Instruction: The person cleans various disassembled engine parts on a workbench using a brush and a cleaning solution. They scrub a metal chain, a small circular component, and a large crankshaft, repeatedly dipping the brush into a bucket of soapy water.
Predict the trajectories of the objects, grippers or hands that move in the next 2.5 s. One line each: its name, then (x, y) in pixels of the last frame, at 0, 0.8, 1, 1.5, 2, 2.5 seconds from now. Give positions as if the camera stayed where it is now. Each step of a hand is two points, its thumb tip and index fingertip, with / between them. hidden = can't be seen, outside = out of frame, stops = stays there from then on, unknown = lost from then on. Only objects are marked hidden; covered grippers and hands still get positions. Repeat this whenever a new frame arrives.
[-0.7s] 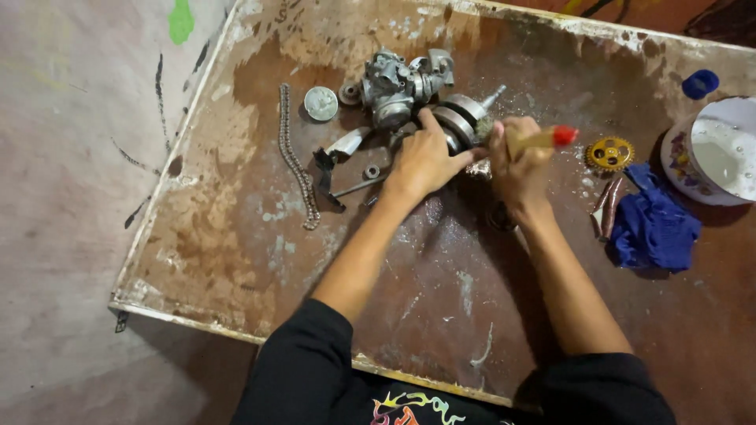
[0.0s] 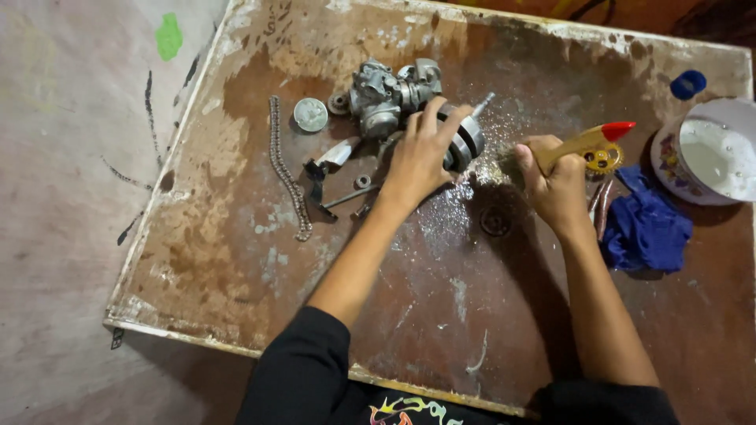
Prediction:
metal crankshaft: (455, 136) (454, 133) (465, 144) (518, 158) (499, 161) (461, 155)
wooden brush with red tip: (558, 150) (560, 157) (564, 163) (592, 156) (576, 166) (552, 165)
left hand: (456, 176)/(470, 103) (480, 160)/(421, 124) (493, 173)/(431, 137) (483, 172)/(478, 142) (443, 162)/(443, 153) (499, 188)/(469, 111)
right hand: (521, 146)/(525, 148) (533, 159)/(523, 177) (538, 160)/(526, 173) (559, 156)/(546, 167) (546, 162)/(532, 152) (531, 170)/(505, 173)

